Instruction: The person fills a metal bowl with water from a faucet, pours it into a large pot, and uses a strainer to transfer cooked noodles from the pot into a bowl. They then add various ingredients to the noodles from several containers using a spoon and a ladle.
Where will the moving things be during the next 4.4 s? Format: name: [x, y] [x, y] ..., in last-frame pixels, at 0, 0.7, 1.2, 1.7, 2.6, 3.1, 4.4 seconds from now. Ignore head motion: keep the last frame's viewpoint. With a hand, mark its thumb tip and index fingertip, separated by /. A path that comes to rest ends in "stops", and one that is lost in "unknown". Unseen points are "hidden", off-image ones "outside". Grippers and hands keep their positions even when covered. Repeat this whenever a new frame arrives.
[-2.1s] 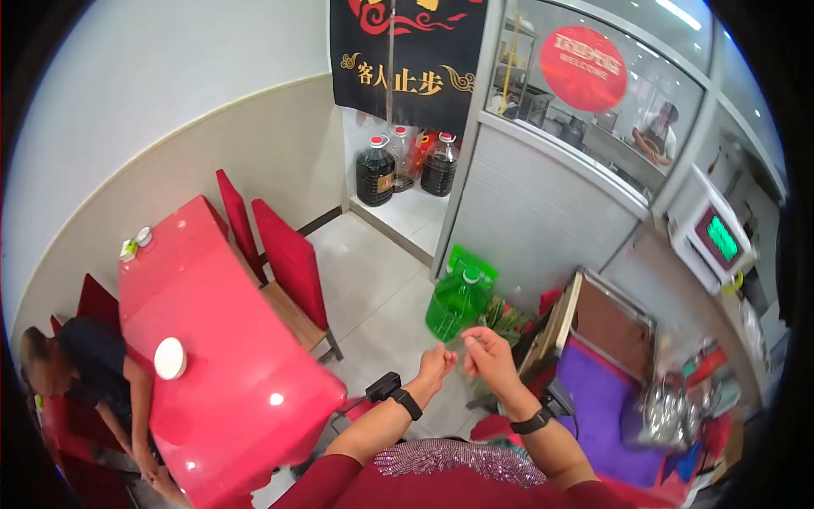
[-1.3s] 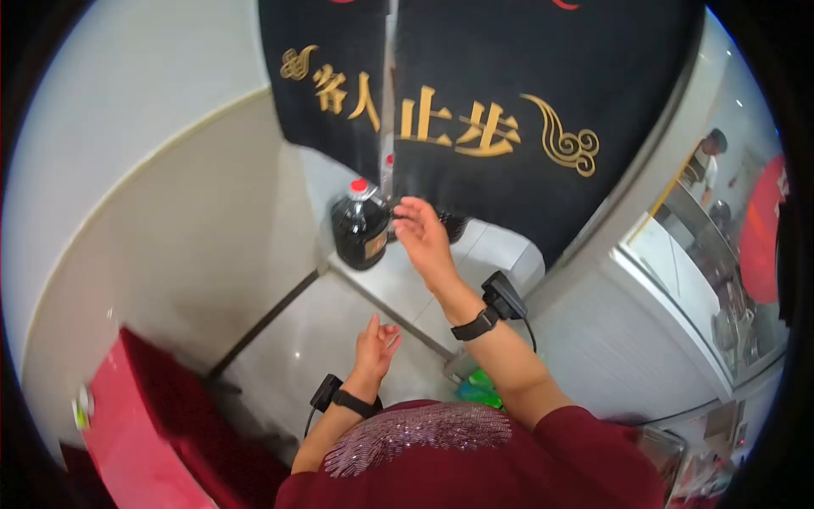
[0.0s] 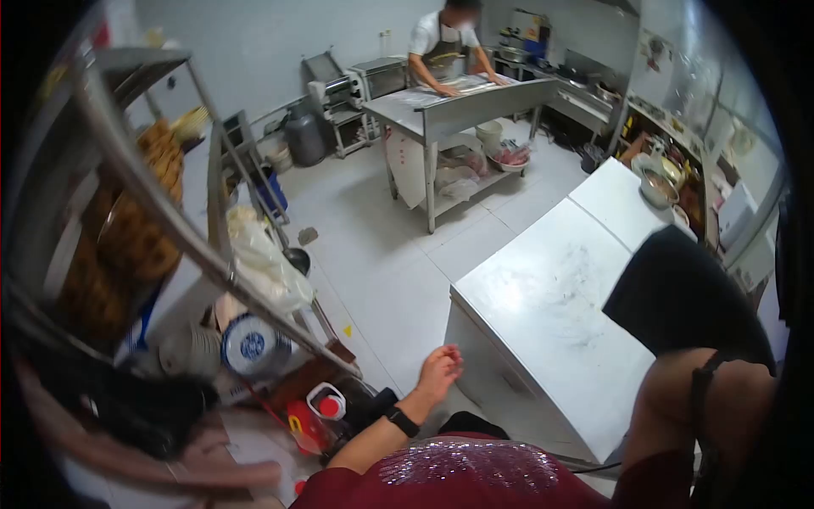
left hand: [451, 364]/[454, 350] [391, 272]/[393, 270] unknown

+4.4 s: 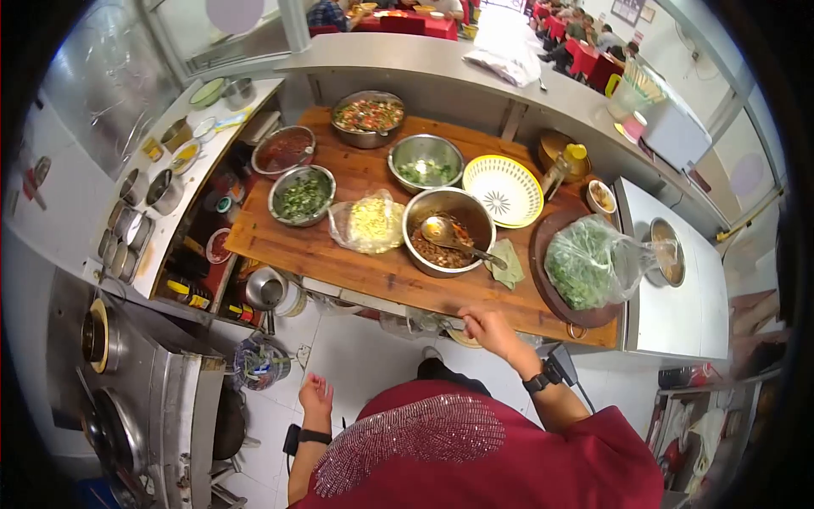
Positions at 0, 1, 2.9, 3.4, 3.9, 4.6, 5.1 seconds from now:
yellow-rimmed patterned bowl: [502, 191] [477, 128] hidden hidden [652, 229] hidden hidden
left hand: [317, 382]/[313, 374] [379, 307]/[374, 300] unknown
right hand: [469, 321]/[462, 316] [487, 152]/[478, 162] unknown

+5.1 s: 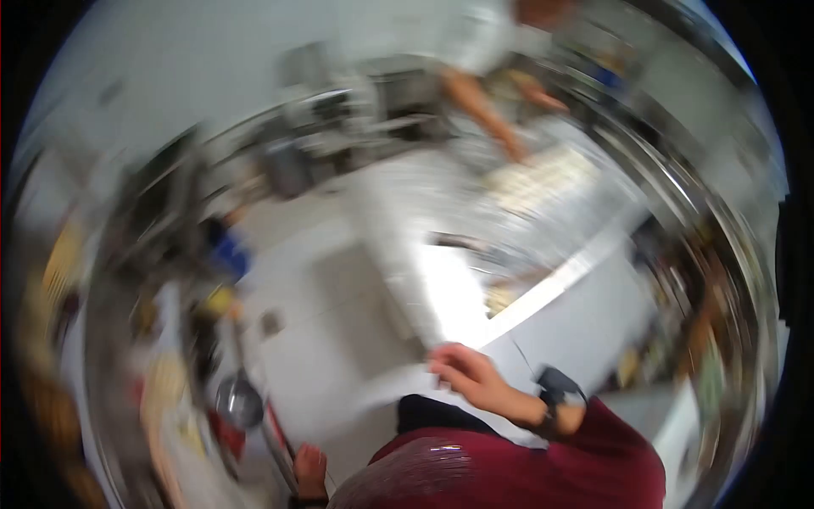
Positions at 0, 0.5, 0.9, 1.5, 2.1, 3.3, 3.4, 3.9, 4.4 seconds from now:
large stainless steel bowl: hidden hidden [157, 230] [157, 230] [157, 230] [160, 220] [160, 207] hidden hidden
left hand: [305, 449]/[308, 451] [255, 345]/[256, 345] [212, 227]/[210, 228] [132, 219]/[129, 222] [115, 238]/[112, 244] [179, 203]/[180, 203] [178, 191]/[180, 191] unknown
right hand: [442, 371]/[435, 360] [372, 294]/[375, 289] [298, 200]/[302, 199] [257, 127]/[259, 127] [223, 140]/[225, 141] [238, 140]/[242, 140] [239, 142]/[243, 142] unknown

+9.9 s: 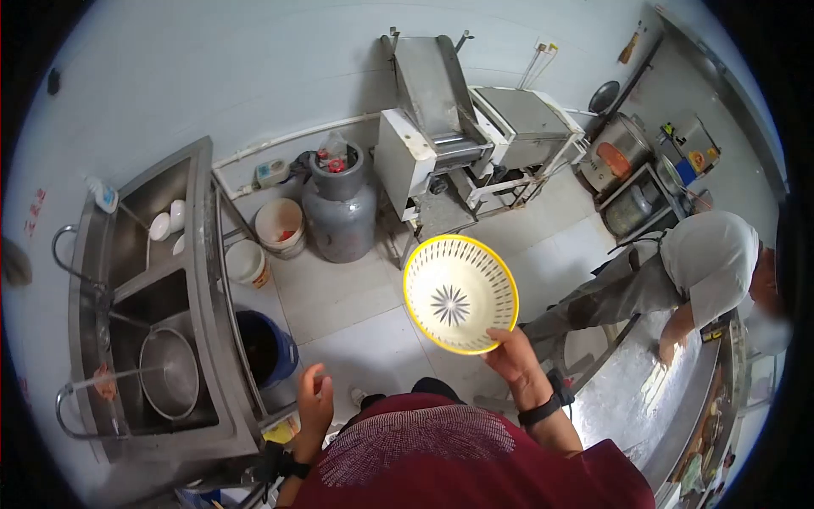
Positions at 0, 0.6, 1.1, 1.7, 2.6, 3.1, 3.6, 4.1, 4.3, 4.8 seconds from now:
yellow-rimmed patterned bowl: [460, 294] [531, 122] [524, 103] [519, 99] stops
left hand: [329, 381]/[321, 367] [336, 279]/[332, 274] [384, 206]/[378, 210] [343, 306]/[338, 306] [326, 401]/[325, 398] [333, 393]/[337, 393] [336, 392]/[334, 390] [334, 392]/[333, 390] [335, 392]/[334, 390] [312, 391]/[311, 391]
right hand: [491, 329]/[484, 318] [535, 136]/[530, 135] [528, 111]/[522, 114] [484, 231]/[485, 235] [383, 242]/[386, 240] [392, 246]/[395, 240] [392, 246]/[393, 239] [395, 247]/[398, 242] [394, 248]/[397, 242] [381, 243]/[380, 240]

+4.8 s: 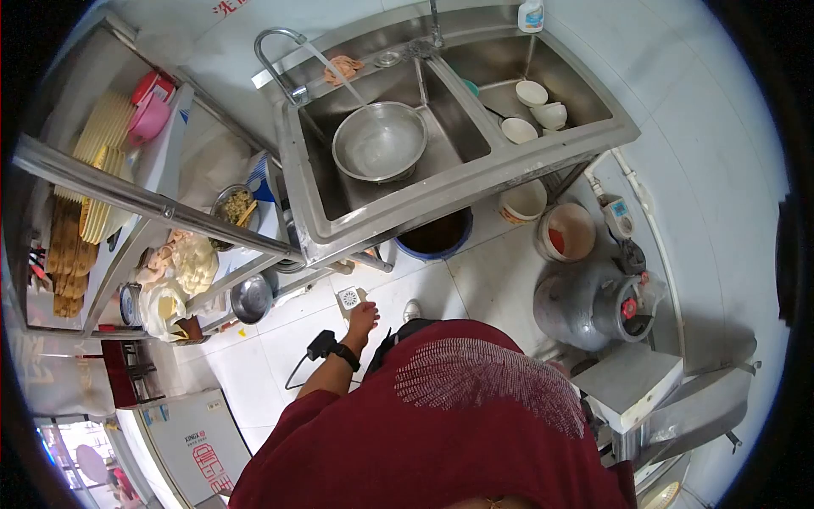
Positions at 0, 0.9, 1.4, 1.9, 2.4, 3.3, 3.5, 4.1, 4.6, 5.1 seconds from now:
large stainless steel bowl: [379, 143] [379, 143] [379, 143] [382, 145] [387, 153] [571, 251] [617, 443] outside hidden hidden
left hand: [374, 307]/[376, 305] [309, 104]/[308, 104] [301, 94]/[304, 94] [337, 138]/[331, 136] [344, 171]/[344, 171] [471, 183]/[474, 176] [593, 371]/[595, 362] outside unknown
right hand: [538, 371]/[541, 368] [430, 133]/[430, 131] [425, 143]/[432, 142] [422, 144]/[428, 141] [425, 143]/[431, 141] [617, 327]/[623, 320] [615, 487]/[621, 481] outside unknown

